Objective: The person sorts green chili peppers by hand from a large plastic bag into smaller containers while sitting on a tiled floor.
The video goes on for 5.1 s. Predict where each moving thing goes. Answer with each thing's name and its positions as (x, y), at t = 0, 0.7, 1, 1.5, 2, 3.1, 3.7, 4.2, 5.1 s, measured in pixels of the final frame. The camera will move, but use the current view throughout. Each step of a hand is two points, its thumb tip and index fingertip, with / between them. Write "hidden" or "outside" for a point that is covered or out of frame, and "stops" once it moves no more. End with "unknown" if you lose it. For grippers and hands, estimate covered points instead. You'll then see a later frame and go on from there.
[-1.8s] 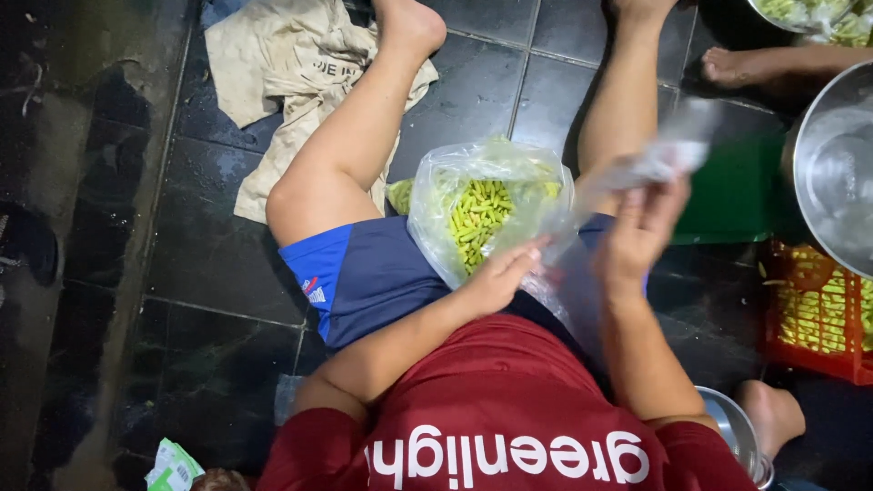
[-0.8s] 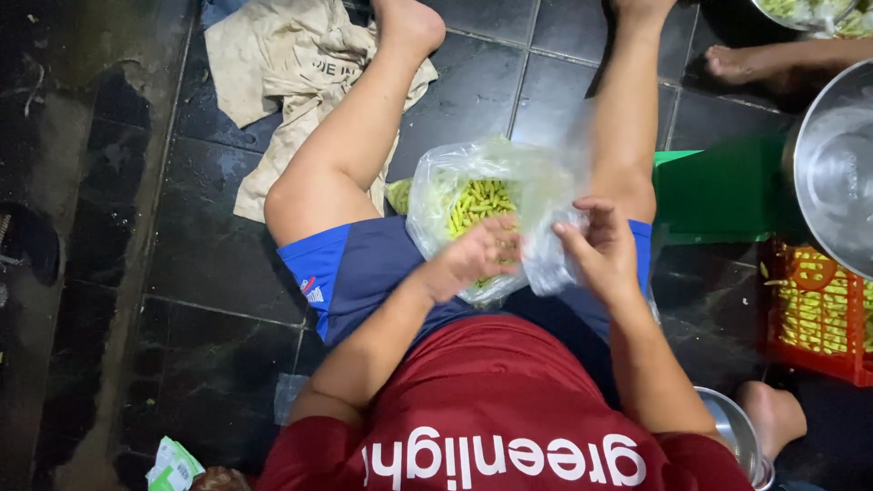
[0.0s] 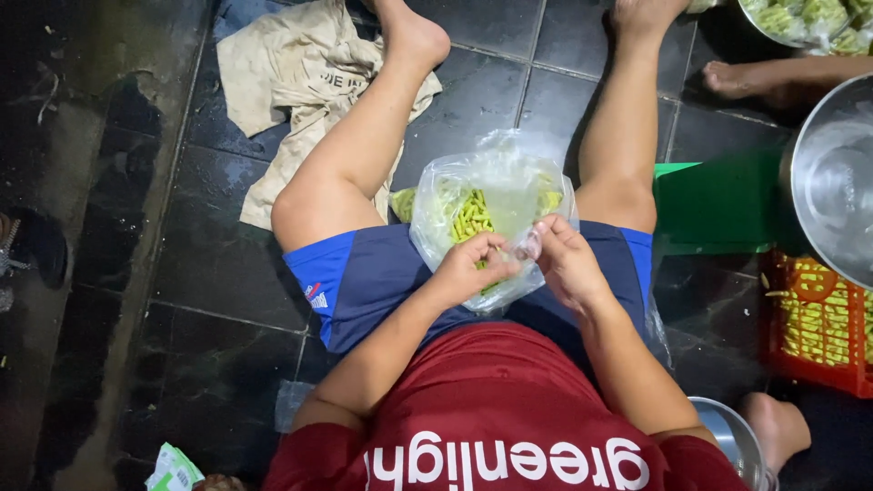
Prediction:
small clear plastic bag: (516, 205) (504, 235) (504, 249) (502, 247) (496, 248) (499, 245) (463, 213) (461, 214) (486, 223)
left hand: (514, 272)/(506, 252) (487, 248)/(479, 242) (496, 266)/(494, 244) (489, 249)/(489, 218) (488, 251)/(488, 226) (503, 290)/(508, 205) (488, 227)/(452, 183) (487, 230)/(450, 180) (507, 241)/(480, 189)
right hand: (540, 224)/(539, 236) (506, 253)/(510, 239) (509, 254)/(511, 251) (521, 234)/(516, 228) (496, 269)/(503, 251) (504, 266)/(512, 237) (481, 281)/(477, 223) (473, 280)/(480, 243) (514, 237)/(510, 199)

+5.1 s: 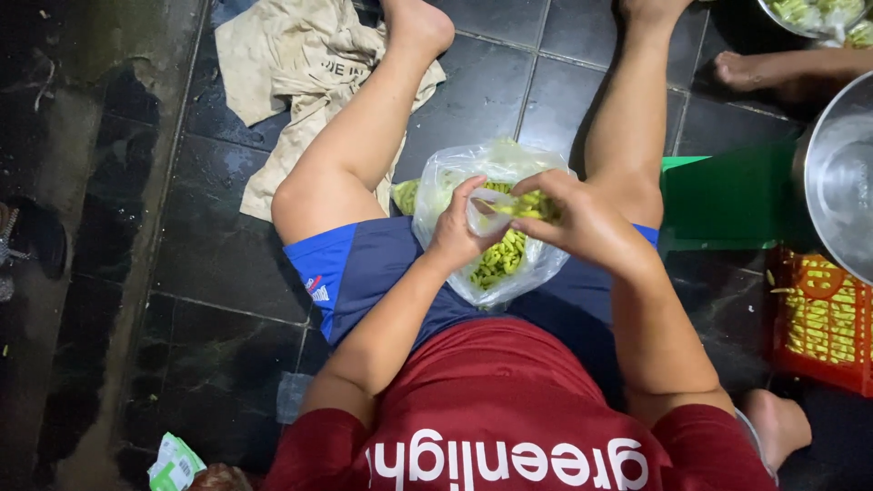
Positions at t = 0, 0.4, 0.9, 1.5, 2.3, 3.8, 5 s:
handful of green chilies: (532, 206) (508, 213) (499, 214) hidden hidden hidden hidden
left hand: (509, 230)/(482, 176) (518, 235)/(492, 178) (520, 237)/(492, 181) (515, 236)/(488, 179) (523, 248)/(497, 181) (487, 223)/(479, 190) (477, 224)/(475, 207)
right hand: (518, 227)/(514, 188) (505, 234)/(510, 205) (501, 225)/(502, 203) (500, 228)/(501, 232) (512, 214)/(515, 204) (504, 214)/(502, 203) (511, 215)/(506, 210)

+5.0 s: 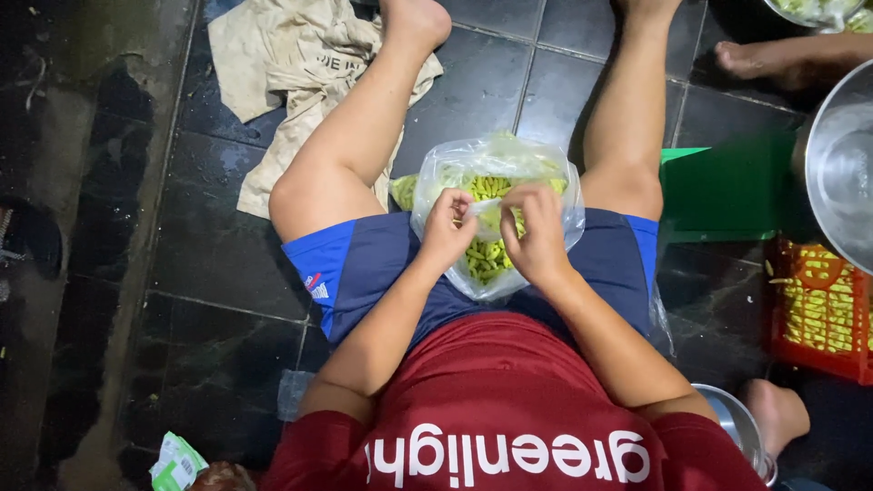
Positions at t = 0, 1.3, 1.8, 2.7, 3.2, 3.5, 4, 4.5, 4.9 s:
small clear plastic bag: (487, 213) (476, 201) (480, 202) (474, 204) (476, 204) (475, 201) (477, 205) (481, 207) (503, 200)
left hand: (471, 219)/(469, 201) (466, 205)/(459, 189) (472, 195)/(468, 190) (457, 191)/(461, 190) (459, 191)/(462, 189) (459, 189)/(461, 186) (461, 193)/(464, 191) (469, 197)/(458, 185) (434, 184)/(455, 184)
right hand: (505, 210)/(499, 205) (491, 240)/(492, 233) (515, 243)/(511, 218) (500, 197)/(482, 191) (487, 249)/(482, 241) (498, 240)/(495, 235) (479, 215)/(477, 203) (494, 210)/(502, 195) (512, 199)/(519, 187)

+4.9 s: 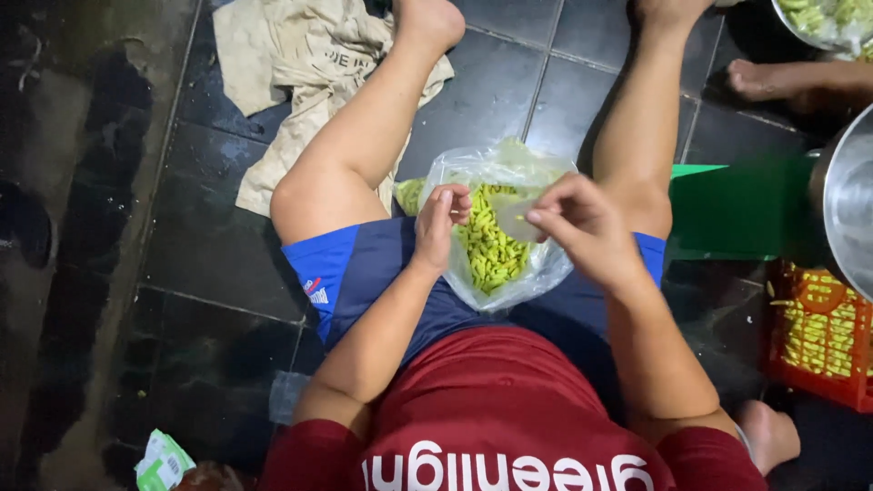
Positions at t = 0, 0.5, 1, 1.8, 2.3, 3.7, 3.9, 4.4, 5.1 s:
small clear plastic bag: (517, 215) (507, 252) (504, 248) (551, 200) (467, 185) (509, 264) (511, 258) (510, 257) (502, 264)
left hand: (445, 192)/(465, 192) (512, 267)/(512, 235) (514, 260)/(499, 245) (500, 231)/(497, 222) (448, 194)/(475, 212) (514, 254)/(497, 188) (514, 262)/(520, 219) (516, 256)/(506, 243) (501, 246)/(501, 241)
right hand: (527, 215)/(535, 203) (528, 256)/(530, 239) (530, 242)/(527, 239) (538, 189)/(521, 206) (535, 232)/(516, 219) (512, 257)/(527, 222) (508, 259)/(517, 228) (515, 248)/(527, 233) (513, 252)/(515, 211)

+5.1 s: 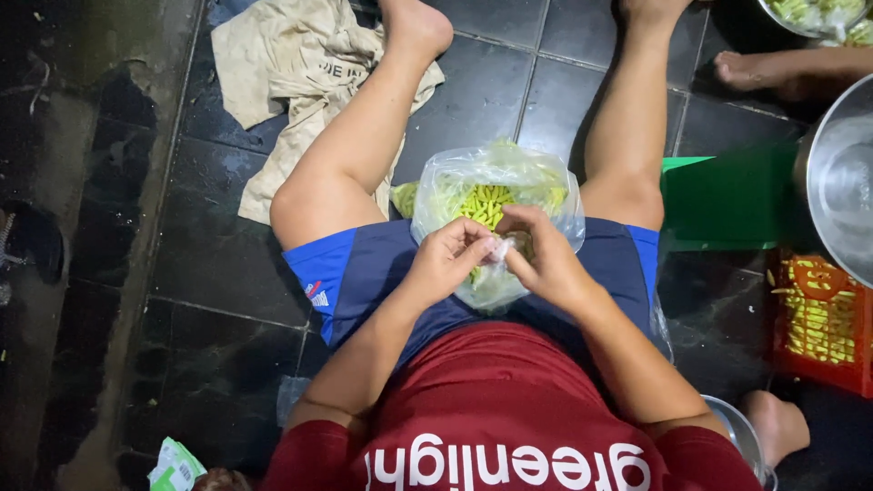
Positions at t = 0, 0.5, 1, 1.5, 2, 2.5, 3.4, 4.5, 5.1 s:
small clear plastic bag: (495, 262) (501, 266) (635, 128) hidden hidden hidden hidden hidden hidden
small clear plastic bag: hidden hidden hidden hidden hidden (625, 173) (509, 197) (504, 234) (503, 239)
left hand: (493, 244)/(493, 239) (492, 242)/(489, 244) (444, 203)/(441, 197) (446, 206)/(445, 198) (448, 209)/(448, 202) (488, 235)/(493, 223) (487, 211)/(491, 202) (501, 242)/(493, 233) (502, 256)/(485, 253)
right hand: (506, 250)/(505, 210) (510, 286)/(495, 246) (657, 162)/(647, 188) (660, 228)/(664, 220) (651, 333)/(641, 324) (614, 220)/(610, 219) (530, 230)/(526, 225) (515, 251)/(509, 240) (504, 254)/(508, 241)

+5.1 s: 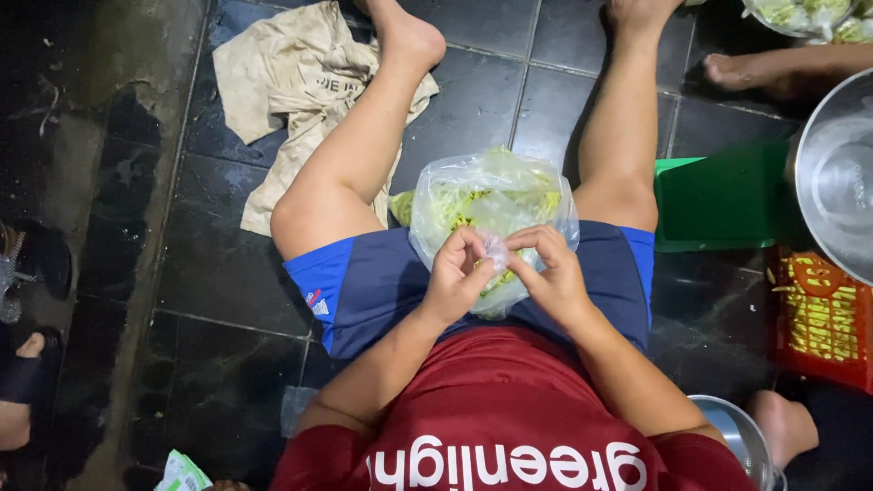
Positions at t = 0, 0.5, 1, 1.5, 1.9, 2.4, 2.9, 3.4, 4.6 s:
small clear plastic bag: (499, 245) (504, 251) (515, 236) (500, 246) (500, 242) (499, 253) (508, 260) (502, 253) (476, 205)
left hand: (499, 261)/(482, 259) (505, 263)/(495, 238) (508, 268)/(500, 241) (487, 260)/(485, 248) (489, 260)/(488, 243) (479, 252)/(480, 234) (483, 268)/(503, 231) (494, 253)/(485, 251) (496, 221)/(469, 174)
right hand: (501, 260)/(505, 247) (530, 237)/(519, 233) (533, 231)/(529, 229) (514, 250)/(513, 249) (509, 252)/(510, 254) (516, 257)/(518, 237) (505, 278)/(518, 226) (513, 253)/(509, 251) (524, 229)/(525, 196)

